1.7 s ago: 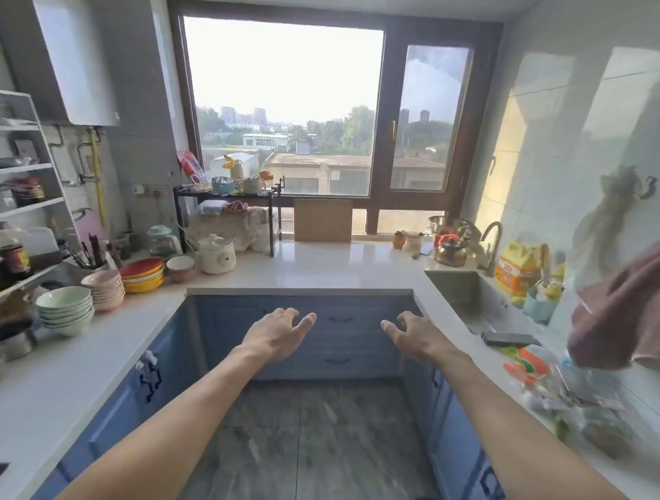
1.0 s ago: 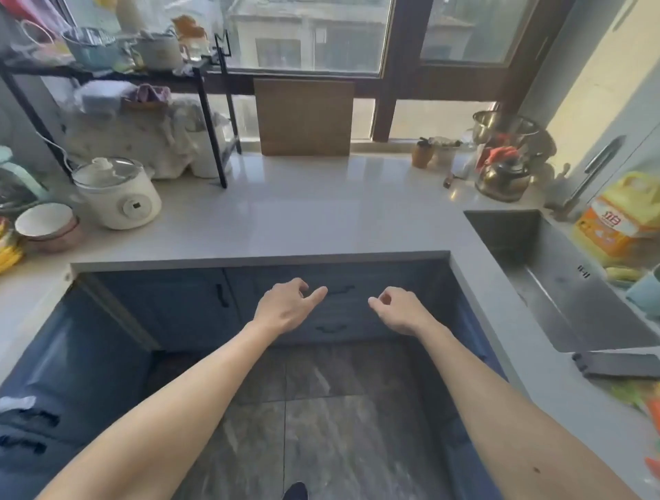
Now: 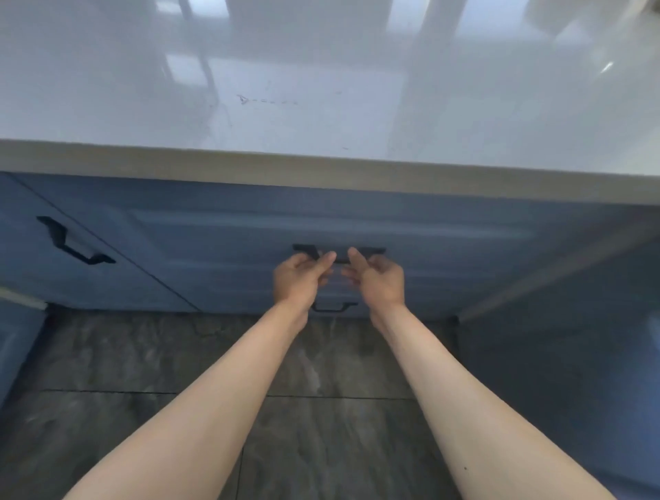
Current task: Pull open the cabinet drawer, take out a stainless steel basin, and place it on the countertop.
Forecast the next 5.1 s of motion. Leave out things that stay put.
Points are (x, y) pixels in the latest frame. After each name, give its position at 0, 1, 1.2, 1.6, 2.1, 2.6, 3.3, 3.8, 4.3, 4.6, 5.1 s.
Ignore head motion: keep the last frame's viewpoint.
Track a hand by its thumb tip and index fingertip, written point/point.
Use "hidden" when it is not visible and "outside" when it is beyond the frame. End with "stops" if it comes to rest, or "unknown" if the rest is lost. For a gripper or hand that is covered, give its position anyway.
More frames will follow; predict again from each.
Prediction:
blue cabinet drawer: (339, 243) (339, 338) (338, 375) (333, 437) (337, 470) stops
stainless steel basin with two black handles: hidden (326, 311) (326, 311) (326, 311) (326, 311) (326, 311) (329, 315) (341, 327) (389, 169) (376, 7) (341, 61)
left hand: (334, 256)/(321, 260) (332, 362)/(317, 363) (331, 406)/(314, 415) (338, 479)/(313, 487) outside (241, 340)/(194, 271) (252, 314)/(228, 293) (231, 303)/(227, 282) (142, 67)/(148, 77) outside outside
right hand: (351, 253)/(360, 268) (351, 358)/(356, 367) (354, 399)/(362, 413) (354, 463)/(362, 474) outside (415, 331)/(451, 315) (413, 305)/(422, 268) (444, 309)/(448, 278) outside/(626, 118) outside (468, 3)/(456, 20)

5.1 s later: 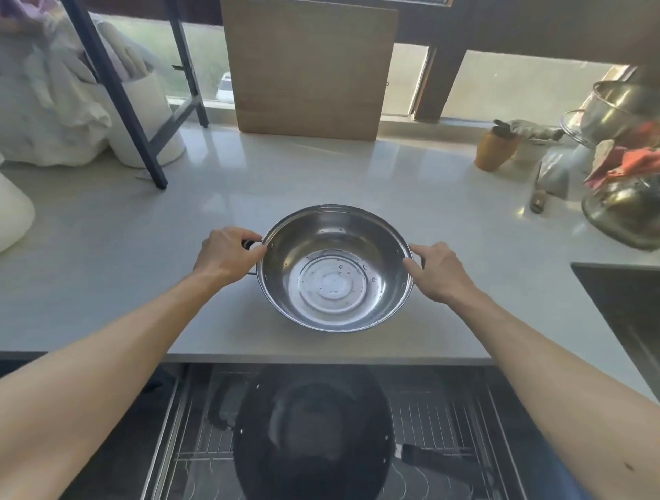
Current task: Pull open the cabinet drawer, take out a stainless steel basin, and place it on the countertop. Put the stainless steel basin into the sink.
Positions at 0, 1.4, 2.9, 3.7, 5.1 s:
blue cabinet drawer: (330, 474) (330, 474) (338, 386) (334, 363) (341, 386)
stainless steel basin with two black handles: (334, 269) (339, 254) (339, 254) (339, 254) (334, 271)
left hand: (264, 245)/(266, 248) outside (334, 417)/(325, 422) (333, 378)/(325, 385) (271, 236)/(243, 219)
right hand: (404, 255)/(401, 251) outside (347, 411)/(351, 426) (344, 373)/(344, 384) (400, 243)/(416, 246)

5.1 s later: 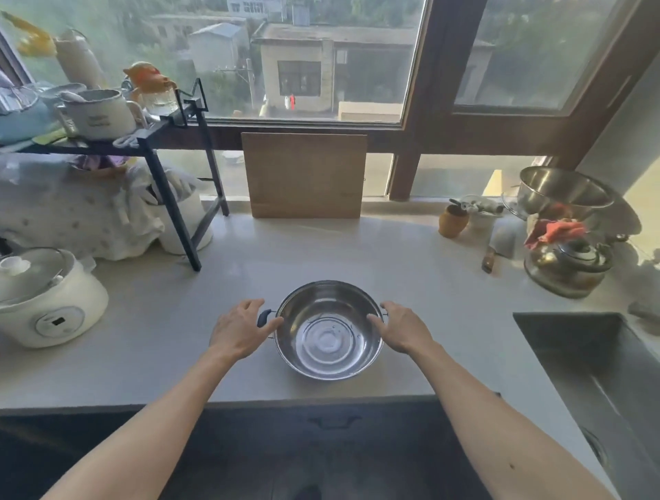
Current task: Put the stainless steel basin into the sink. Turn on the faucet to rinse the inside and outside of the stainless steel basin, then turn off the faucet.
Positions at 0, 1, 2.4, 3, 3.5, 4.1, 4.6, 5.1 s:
stainless steel basin with two black handles: (329, 330) (381, 321) (550, 431) (553, 440) (551, 443) (554, 441) (567, 434) (552, 420)
left hand: (282, 316)/(262, 301) (349, 274)/(351, 272) (566, 368)/(567, 368) (623, 348)/(606, 326) (645, 313)/(631, 314) (559, 373)/(558, 361) (545, 371)/(556, 366) (563, 352)/(566, 346)
right hand: (369, 314)/(383, 313) (450, 313)/(452, 325) (643, 477)/(638, 479) (635, 483)/(640, 482) (628, 484)/(634, 482) (635, 482)/(641, 479) (657, 473)/outside (631, 464)/(625, 457)

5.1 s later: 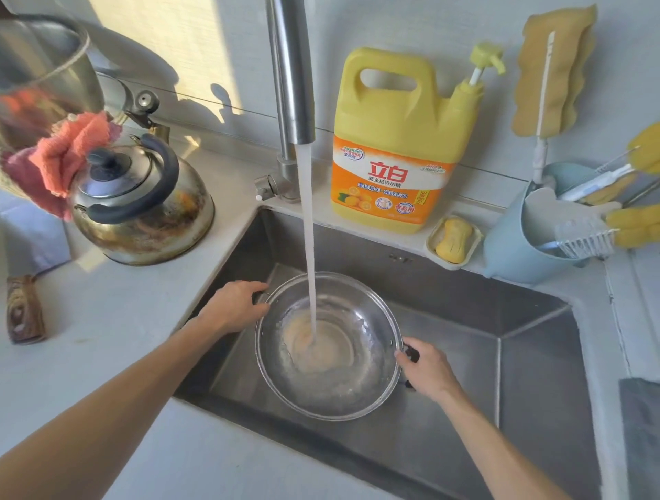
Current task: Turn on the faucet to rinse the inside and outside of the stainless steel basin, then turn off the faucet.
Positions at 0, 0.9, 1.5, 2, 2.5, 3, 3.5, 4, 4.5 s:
stainless steel basin with two black handles: (328, 346) (332, 342) (347, 339) (343, 358) (343, 361) (345, 367) (349, 340) (351, 348) (337, 352)
left hand: (268, 302)/(266, 283) (270, 305)/(264, 277) (276, 327)/(268, 307) (279, 317)/(272, 302) (275, 328)/(278, 312) (266, 341)/(279, 318) (269, 313)/(271, 313) (277, 322)/(272, 326) (261, 324)/(259, 318)
right hand: (398, 351)/(390, 350) (403, 353)/(407, 338) (419, 333)/(422, 316) (417, 357)/(419, 349) (418, 364)/(415, 350) (424, 411)/(412, 378) (437, 359)/(435, 353) (433, 359)/(432, 363) (417, 352)/(417, 353)

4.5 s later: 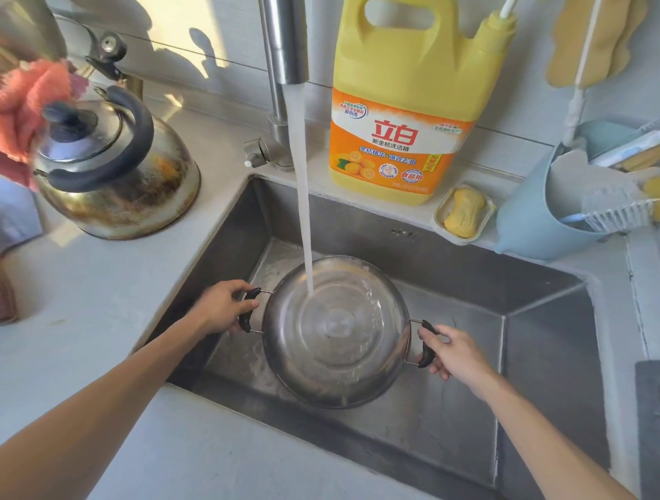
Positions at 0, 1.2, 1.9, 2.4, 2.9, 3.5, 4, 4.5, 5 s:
stainless steel basin with two black handles: (336, 331) (330, 330) (331, 322) (345, 320) (357, 298) (350, 306) (346, 324) (339, 324) (343, 332)
left hand: (256, 301)/(254, 296) (245, 295)/(245, 285) (240, 300)/(241, 288) (251, 288)/(261, 273) (257, 294)/(264, 285) (250, 286)/(250, 305) (257, 291)/(258, 280) (248, 321)/(254, 295) (253, 311)/(265, 292)
right hand: (420, 330)/(420, 331) (413, 330)/(414, 320) (418, 313)/(419, 292) (438, 324)/(433, 309) (450, 327)/(439, 343) (447, 309)/(441, 334) (436, 331)/(439, 307) (423, 326)/(427, 292) (422, 350)/(425, 317)

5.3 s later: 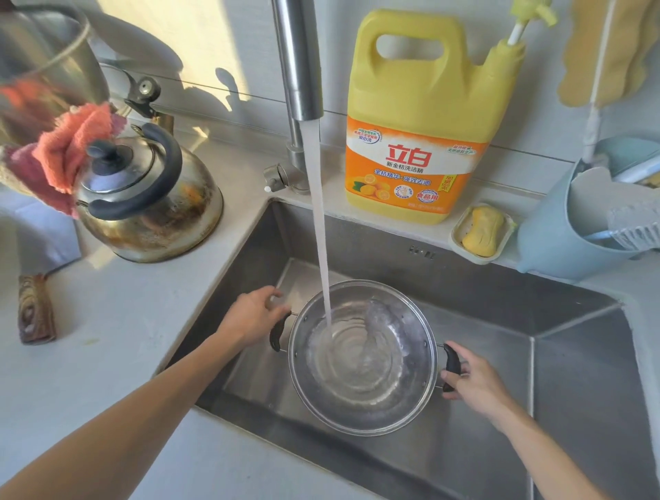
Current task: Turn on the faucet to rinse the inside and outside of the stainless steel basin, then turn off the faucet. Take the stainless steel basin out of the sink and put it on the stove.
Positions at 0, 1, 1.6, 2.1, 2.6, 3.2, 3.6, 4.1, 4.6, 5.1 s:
stainless steel basin with two black handles: (362, 358) (362, 355) (361, 357) (370, 323) (378, 266) (380, 278) (377, 327) (471, 322) hidden hidden
left hand: (287, 304)/(280, 292) (294, 214)/(279, 202) (296, 339)/(288, 310) (293, 319)/(282, 296) (287, 277)/(263, 263) (286, 281)/(267, 251) (276, 290)/(267, 254) (245, 241)/(266, 205) outside unknown
right hand: (444, 375)/(446, 343) (443, 376)/(447, 342) (444, 376)/(446, 342) (468, 354)/(467, 324) (502, 316)/(508, 295) (501, 322)/(508, 289) (500, 334)/(500, 296) outside unknown

